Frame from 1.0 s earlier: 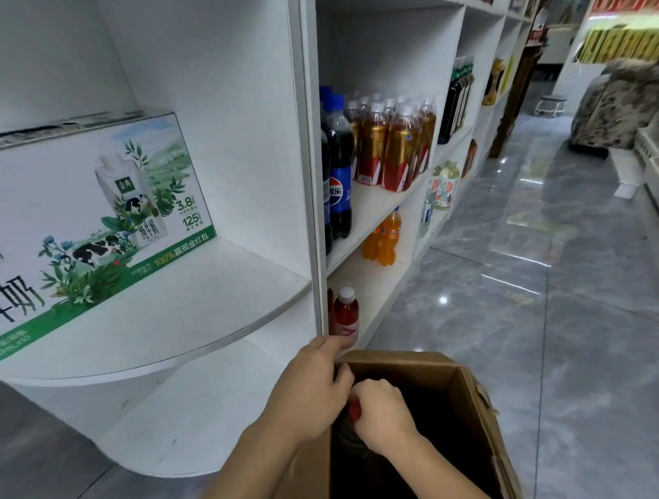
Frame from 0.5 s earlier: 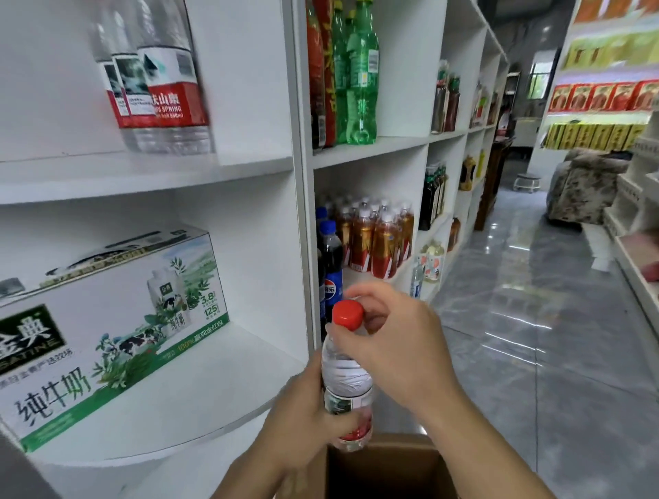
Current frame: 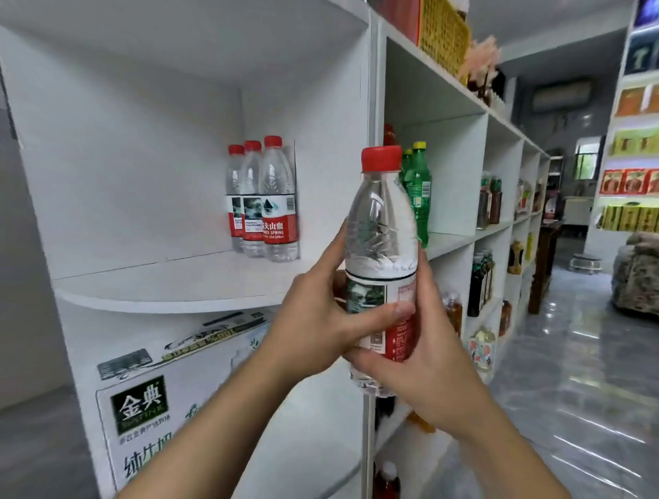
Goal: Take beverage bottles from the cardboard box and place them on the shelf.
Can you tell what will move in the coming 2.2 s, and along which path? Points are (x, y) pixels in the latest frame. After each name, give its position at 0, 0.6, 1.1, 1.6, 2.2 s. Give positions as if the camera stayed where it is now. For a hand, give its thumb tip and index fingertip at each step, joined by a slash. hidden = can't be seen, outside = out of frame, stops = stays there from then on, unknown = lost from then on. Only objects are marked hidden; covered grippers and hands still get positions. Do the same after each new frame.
clear water bottle with red cap: (381, 273) (291, 197) (294, 202) (302, 199) (300, 199)
left hand: (403, 311)/(377, 226) (272, 262)/(253, 225) (281, 273)/(273, 274) (281, 275)/(277, 275) (280, 272)/(280, 272)
right hand: (347, 354)/(396, 239) (258, 244)/(316, 170) (270, 244)/(310, 197) (286, 238)/(318, 226) (284, 238)/(317, 222)

